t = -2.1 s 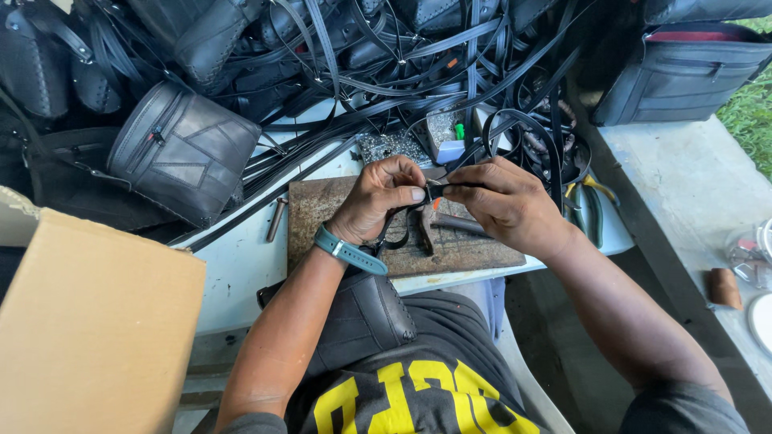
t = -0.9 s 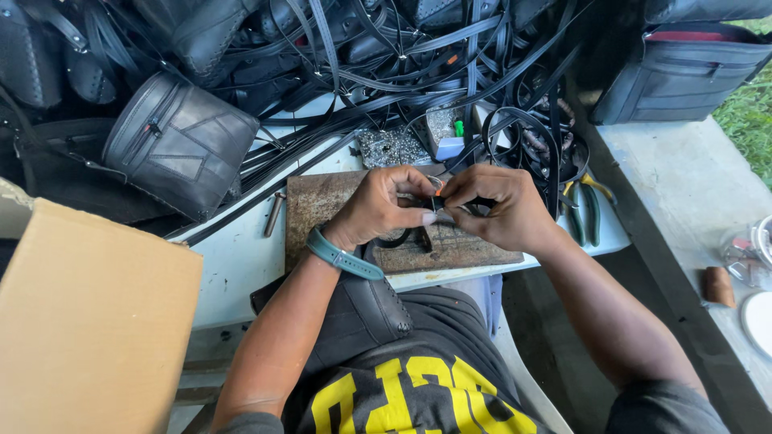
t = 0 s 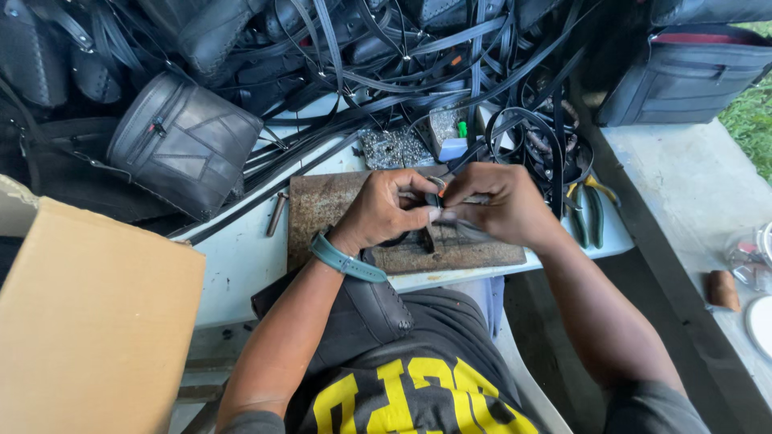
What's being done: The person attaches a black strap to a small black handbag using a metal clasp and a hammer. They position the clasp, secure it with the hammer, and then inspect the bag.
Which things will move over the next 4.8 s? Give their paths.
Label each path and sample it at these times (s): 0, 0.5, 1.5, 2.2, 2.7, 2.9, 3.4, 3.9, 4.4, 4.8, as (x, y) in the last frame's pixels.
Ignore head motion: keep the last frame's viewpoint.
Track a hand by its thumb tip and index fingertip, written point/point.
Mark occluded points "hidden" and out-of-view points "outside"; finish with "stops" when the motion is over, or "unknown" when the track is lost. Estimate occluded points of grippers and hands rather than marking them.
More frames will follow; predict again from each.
long black strap with metal slider: (434, 201) (403, 196) (440, 157) (421, 144) (346, 151) (333, 154) (354, 137) (427, 150) (398, 147) (376, 161)
left hand: (429, 214)/(432, 193) (402, 188)/(394, 189) (417, 165)/(415, 158) (361, 149)/(361, 153) (187, 128)/(184, 129) (155, 117)/(163, 117) (239, 97)/(241, 85) (350, 131)/(349, 125) (355, 156)/(350, 160) (350, 184)/(347, 196)
right hand: (448, 213)/(452, 204) (407, 203)/(408, 189) (452, 160)/(454, 138) (466, 158)/(470, 128) (492, 186)/(509, 153) (499, 200)/(520, 168) (513, 183)/(521, 156) (486, 97)/(466, 70) (442, 146)/(425, 96) (424, 124)/(420, 97)

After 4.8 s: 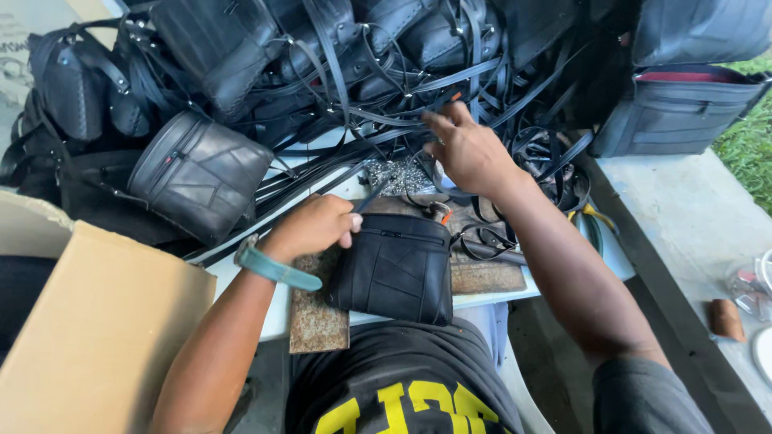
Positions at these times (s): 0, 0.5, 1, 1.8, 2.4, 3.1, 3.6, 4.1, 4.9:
small black handbag with red lining: (392, 269) (391, 291) (415, 319) (403, 320) (402, 316) (401, 313) (396, 311) (392, 308) (394, 302)
long black strap with metal slider: (380, 189) (440, 193) (426, 204) (416, 241) (417, 240) (417, 239) (413, 240) (410, 240) (417, 238)
left hand: (355, 211)/(352, 222) (361, 248)/(370, 241) (376, 257)/(377, 248) (366, 291)/(355, 286) (360, 277)/(352, 270) (364, 276)/(358, 270) (355, 276)/(345, 270) (355, 270)/(340, 264) (352, 266)/(350, 252)
right hand: (426, 154)/(421, 130) (407, 321)/(407, 286) (396, 292)/(398, 281) (380, 292)/(370, 294) (382, 278)/(374, 279) (381, 274)/(373, 277) (374, 275)/(367, 277) (367, 271)/(361, 275) (369, 262)/(365, 266)

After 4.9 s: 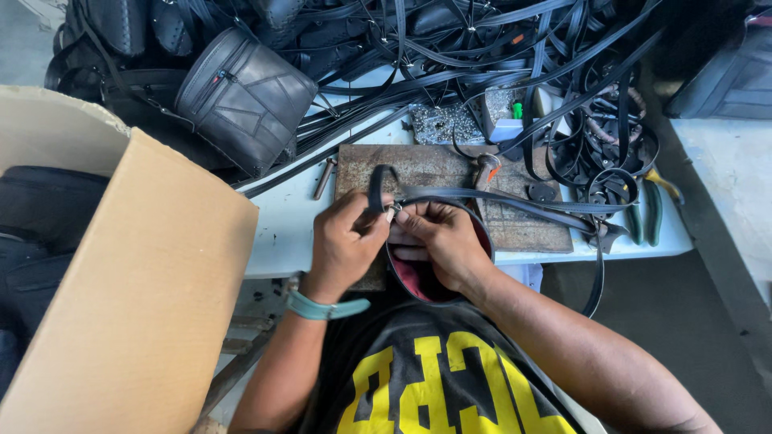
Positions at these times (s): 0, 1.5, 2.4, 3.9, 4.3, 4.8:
small black handbag with red lining: (437, 251) (434, 229) (429, 230) (428, 227) (434, 230) (442, 226)
long black strap with metal slider: (458, 193) (404, 157) (430, 161) (411, 141) (409, 145) (434, 135)
left hand: (389, 214)/(389, 199) (385, 198)/(382, 191) (379, 198)/(376, 188) (403, 188)/(392, 159) (395, 195)/(394, 172) (415, 186)/(408, 176)
right hand: (404, 214)/(399, 218) (398, 196)/(394, 199) (394, 194)/(389, 194) (402, 177)/(407, 174) (417, 181)/(421, 174) (427, 169)/(443, 163)

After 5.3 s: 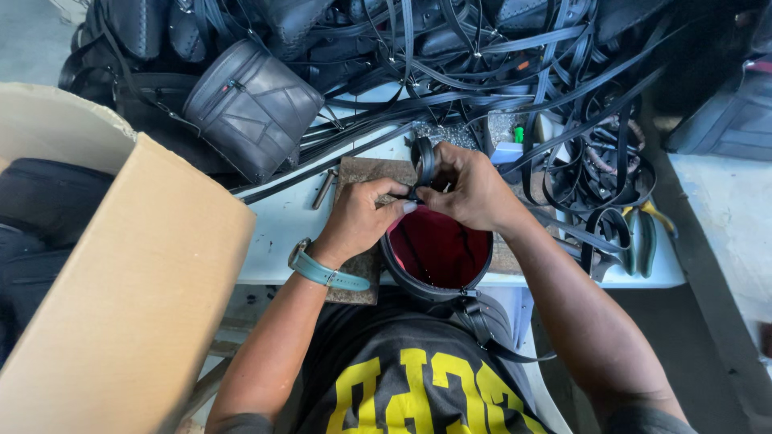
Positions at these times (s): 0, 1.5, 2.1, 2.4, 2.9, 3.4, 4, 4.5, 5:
small black handbag with red lining: (437, 247) (434, 248) (441, 247) (440, 249) (435, 248) (437, 255) (442, 253) (388, 254) (413, 273)
long black strap with metal slider: (423, 159) (416, 175) (421, 174) (416, 176) (418, 171) (420, 175) (431, 171) (442, 190) (412, 189)
left hand: (411, 205)/(406, 195) (411, 215)/(411, 202) (421, 209)/(421, 201) (417, 211)/(416, 202) (413, 196)/(415, 184) (421, 198)/(424, 188) (422, 208)/(427, 190) (367, 198)/(375, 193) (410, 214)/(406, 211)
right hand: (416, 197)/(422, 180) (427, 207)/(428, 193) (439, 206)/(434, 190) (432, 209)/(425, 192) (426, 211)/(439, 191) (444, 229)/(437, 217) (439, 209)/(448, 190) (495, 111)/(499, 102) (510, 134)/(512, 119)

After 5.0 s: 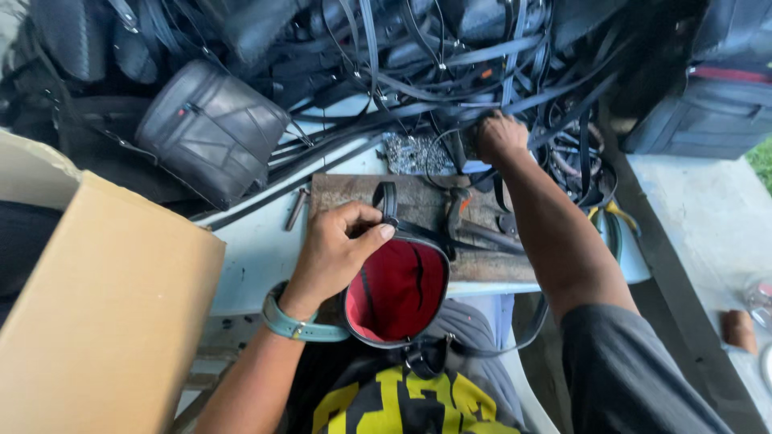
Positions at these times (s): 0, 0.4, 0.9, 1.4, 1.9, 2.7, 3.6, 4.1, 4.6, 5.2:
small black handbag with red lining: (396, 287) (391, 280) (388, 279) (403, 275) (409, 278) (405, 282) (411, 364) (264, 370) (242, 223) (318, 240)
long black strap with metal slider: (388, 203) (379, 189) (372, 188) (382, 178) (394, 179) (408, 184) (412, 294) (390, 302) (159, 98) (275, 114)
left hand: (388, 228)/(384, 225) (381, 218)/(379, 216) (375, 216)/(375, 214) (389, 205)/(383, 203) (400, 217)/(396, 208) (394, 230)/(397, 212) (368, 386)/(378, 370) (114, 378)/(141, 366) (268, 257)/(256, 254) (335, 234)/(332, 236)
right hand: (480, 138)/(480, 124) (482, 139)/(479, 130) (481, 128)/(478, 122) (436, 201)/(438, 196) (409, 216)/(414, 208) (410, 222)/(419, 220) (424, 379)/(415, 288) (572, 319)/(562, 311) unknown

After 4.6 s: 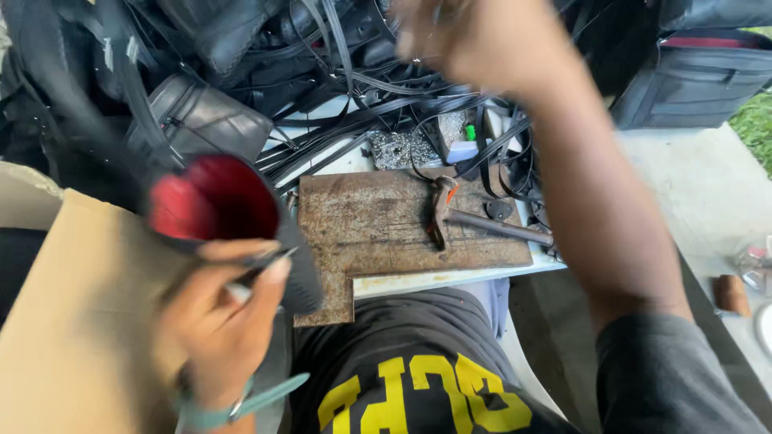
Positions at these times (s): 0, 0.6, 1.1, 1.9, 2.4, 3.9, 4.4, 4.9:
small black handbag with red lining: (232, 229) (312, 241) (323, 235) (324, 231) (319, 228) (442, 302) (426, 313) (434, 311)
long black strap with metal slider: (139, 115) (252, 122) (225, 95) (267, 118) (284, 148) (351, 210) (351, 191) (351, 191)
left hand: (260, 260)/(249, 259) (328, 234)/(326, 236) (342, 210)/(338, 192) (350, 210)/(345, 204) (361, 219)/(356, 214) (403, 237)/(397, 217) (326, 195)/(310, 204) (313, 211)/(303, 204)

